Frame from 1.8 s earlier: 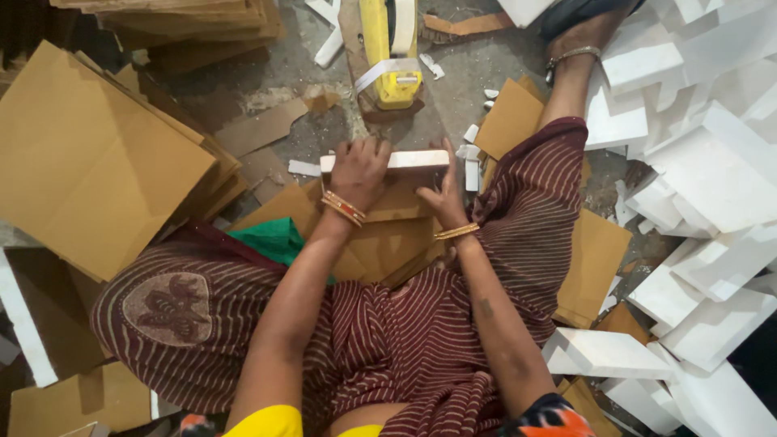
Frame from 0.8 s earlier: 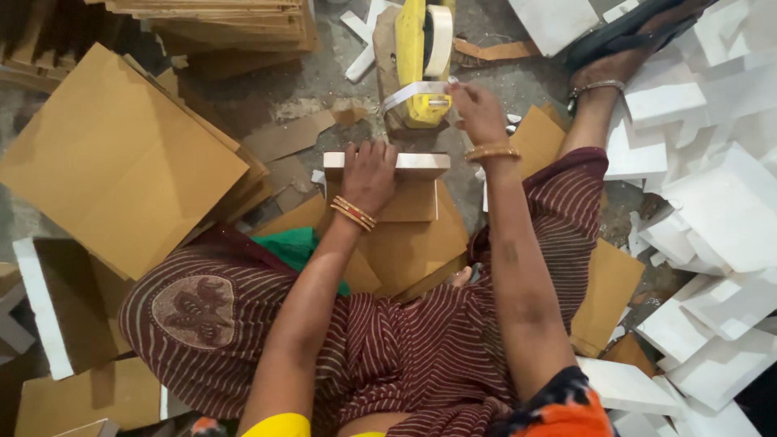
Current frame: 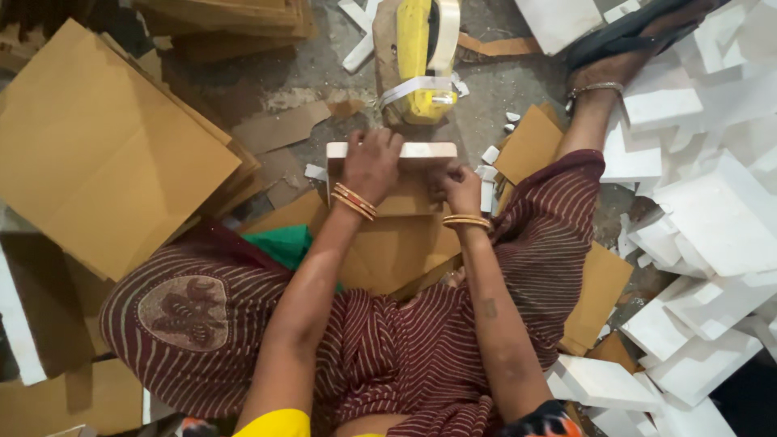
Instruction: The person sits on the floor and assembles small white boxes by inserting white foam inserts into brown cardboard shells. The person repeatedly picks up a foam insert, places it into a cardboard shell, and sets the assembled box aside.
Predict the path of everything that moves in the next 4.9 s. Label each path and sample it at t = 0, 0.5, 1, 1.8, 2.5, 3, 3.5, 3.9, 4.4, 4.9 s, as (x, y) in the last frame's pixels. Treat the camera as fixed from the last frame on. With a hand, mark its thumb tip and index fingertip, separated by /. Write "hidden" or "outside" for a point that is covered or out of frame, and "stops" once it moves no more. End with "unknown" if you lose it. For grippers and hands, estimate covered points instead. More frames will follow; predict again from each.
cardboard-lined foam corner piece: (393, 177) (394, 178) (393, 177) (393, 173) (393, 173) (395, 173) (397, 180) (399, 194) (420, 188) (434, 184)
left hand: (392, 156)/(397, 143) (392, 163)/(399, 146) (392, 163)/(400, 138) (395, 160)/(398, 134) (395, 161)/(398, 137) (393, 165)/(399, 137) (401, 163)/(411, 153) (406, 177)/(414, 165) (378, 164)/(393, 144) (390, 163)/(395, 144)
right hand: (440, 173)/(441, 170) (436, 176)/(457, 146) (437, 160)/(438, 150) (437, 161)/(435, 160) (436, 163)/(441, 171) (448, 156)/(444, 131) (445, 152)/(440, 153) (446, 167)/(443, 159) (476, 191)/(475, 166) (448, 91)/(443, 90)

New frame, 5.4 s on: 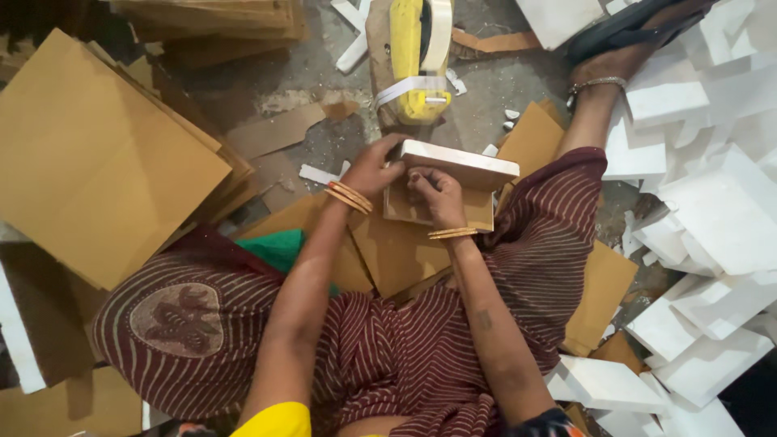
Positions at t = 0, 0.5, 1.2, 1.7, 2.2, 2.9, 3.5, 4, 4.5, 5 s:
cardboard-lined foam corner piece: (452, 182) (453, 183) (449, 195) (447, 201) (450, 171) (390, 177) (390, 175) (393, 177) (393, 176) (400, 192)
left hand: (406, 161)/(408, 136) (410, 166)/(407, 140) (398, 172)/(403, 143) (403, 179)/(402, 157) (428, 179)/(405, 136) (397, 159)/(400, 147) (397, 154)/(399, 145) (396, 160)/(407, 135) (394, 164)/(409, 134) (412, 180)/(432, 164)
right hand: (415, 175)/(411, 173) (418, 178)/(418, 183) (420, 143)/(424, 144) (447, 158)/(442, 151) (479, 181)/(491, 159) (480, 157)/(479, 146) (446, 157)/(441, 154) (436, 169)/(434, 170) (460, 132)/(454, 126) (453, 166)/(446, 164)

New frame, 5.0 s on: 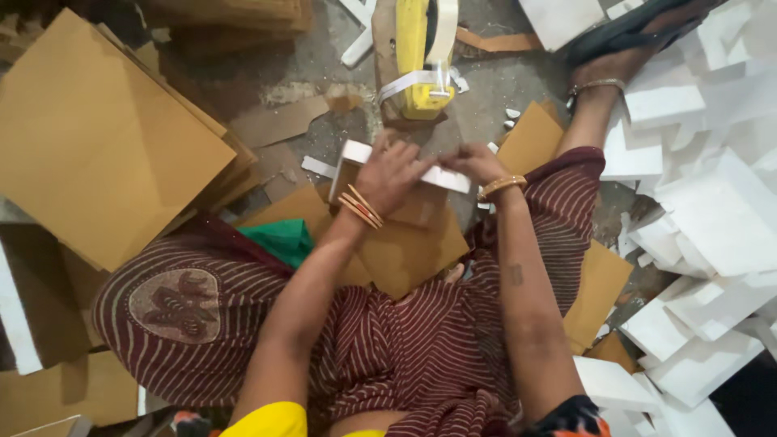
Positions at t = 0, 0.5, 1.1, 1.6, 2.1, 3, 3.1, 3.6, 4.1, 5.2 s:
cardboard-lined foam corner piece: (398, 186) (412, 195) (439, 184) (452, 180) (454, 180) (449, 186) (450, 188) (449, 193) (451, 185) (554, 150)
left hand: (410, 172)/(429, 157) (420, 184)/(437, 171) (394, 168)/(402, 143) (407, 162)/(414, 136) (417, 166)/(411, 138) (401, 168)/(401, 144) (402, 169)/(399, 147) (406, 174)/(400, 154) (417, 181)/(411, 137) (404, 171)/(394, 158)
right hand: (450, 161)/(443, 159) (461, 186)/(464, 170) (457, 86)/(453, 80) (421, 181)/(419, 178) (417, 181)/(413, 176) (421, 138)/(422, 138) (418, 143)/(425, 140) (441, 152)/(448, 149) (458, 187)/(457, 152) (545, 178)/(549, 172)

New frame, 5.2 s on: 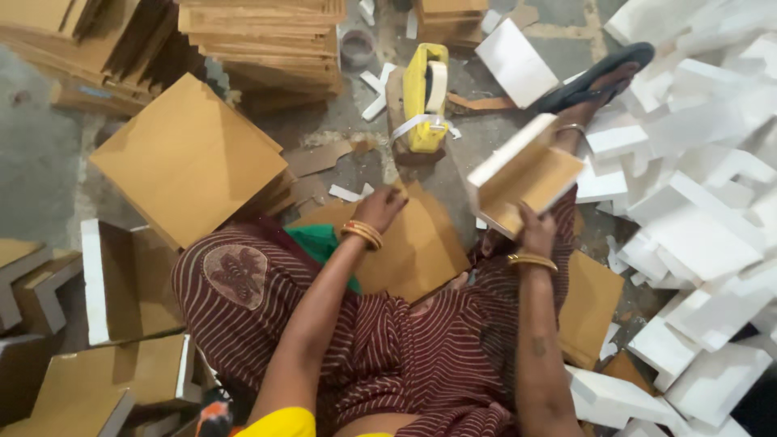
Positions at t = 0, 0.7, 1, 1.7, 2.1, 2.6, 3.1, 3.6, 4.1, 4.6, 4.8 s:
white L-shaped foam insert: (687, 223) (687, 223) (687, 223) (666, 214) (427, 252) (431, 249) (418, 206) stops
brown cardboard backing sheet: (413, 245) (413, 245) (413, 245) (413, 245) (399, 211) (397, 196) (386, 197) stops
brown cardboard liner sheet: (591, 306) (591, 306) (591, 306) (591, 306) (591, 306) (591, 306) (591, 306) (591, 306) (599, 310) (666, 291) (643, 303)
left hand: (402, 198)/(393, 191) (392, 233)/(386, 212) (392, 229)/(392, 206) (378, 231)/(374, 210) (369, 223)/(368, 215) (400, 199)/(396, 195) (405, 198)/(405, 187) (411, 200)/(407, 181) stops
right hand: (520, 199)/(524, 197) (505, 212)/(511, 190) (667, 269)/(665, 266) (680, 235)/(696, 238) (436, 280)/(419, 266) (436, 280)/(410, 258) (392, 250)/(394, 222) (464, 239)/(463, 223) (593, 314)/(614, 322) (657, 311)/(674, 324) (651, 313)/(668, 311)

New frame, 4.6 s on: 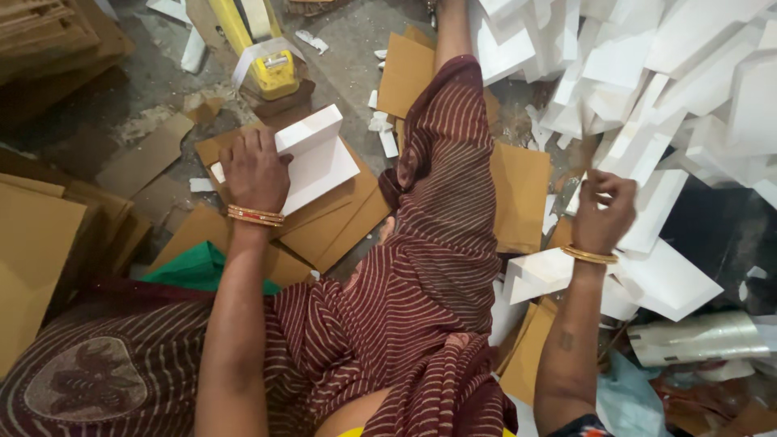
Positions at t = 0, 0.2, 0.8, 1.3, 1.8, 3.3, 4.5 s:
white L-shaped foam insert: (295, 161) (295, 164) (289, 168) (285, 173) (275, 161) (272, 147) (251, 149)
brown cardboard liner sheet: (585, 164) (567, 183) (524, 195) (342, 201) (295, 196) (298, 182) (289, 178)
left hand: (289, 158)/(271, 139) (288, 159)/(270, 136) (284, 160)/(269, 139) (280, 164)/(271, 136) (281, 166)/(270, 141) (263, 160)/(253, 137) (255, 156)/(250, 140)
right hand: (581, 184)/(599, 192) (576, 187)/(591, 180) (524, 191)/(552, 173) (426, 187)/(406, 168) (303, 173)/(284, 163) (305, 163)/(316, 130) (274, 60)/(272, 64)

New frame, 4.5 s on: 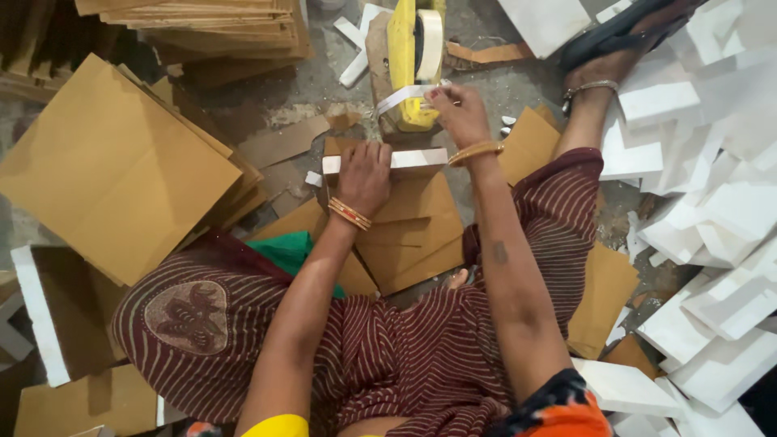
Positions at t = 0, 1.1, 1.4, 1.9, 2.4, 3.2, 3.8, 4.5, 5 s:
white L-shaped foam insert: (391, 163) (392, 156) (390, 154) (406, 180) (409, 184) (411, 183) (408, 182) (431, 173) (451, 166)
brown cardboard liner sheet: (401, 195) (400, 192) (399, 191) (404, 208) (408, 214) (405, 219) (405, 217) (426, 207) (441, 202)
left hand: (384, 167)/(387, 153) (382, 162)/(389, 136) (377, 163)/(389, 134) (397, 181)/(410, 164) (405, 184)/(416, 170) (408, 183)/(420, 169) (395, 181)/(409, 162) (380, 180)/(388, 155) (400, 172)/(398, 146)
right hand: (436, 94)/(431, 96) (443, 151)/(447, 132) (438, 127)/(434, 127) (448, 160)/(444, 156) (476, 166)/(474, 157) (435, 216)/(449, 181) (453, 198)/(454, 182) (441, 91)/(435, 95) (416, 190)/(412, 188)

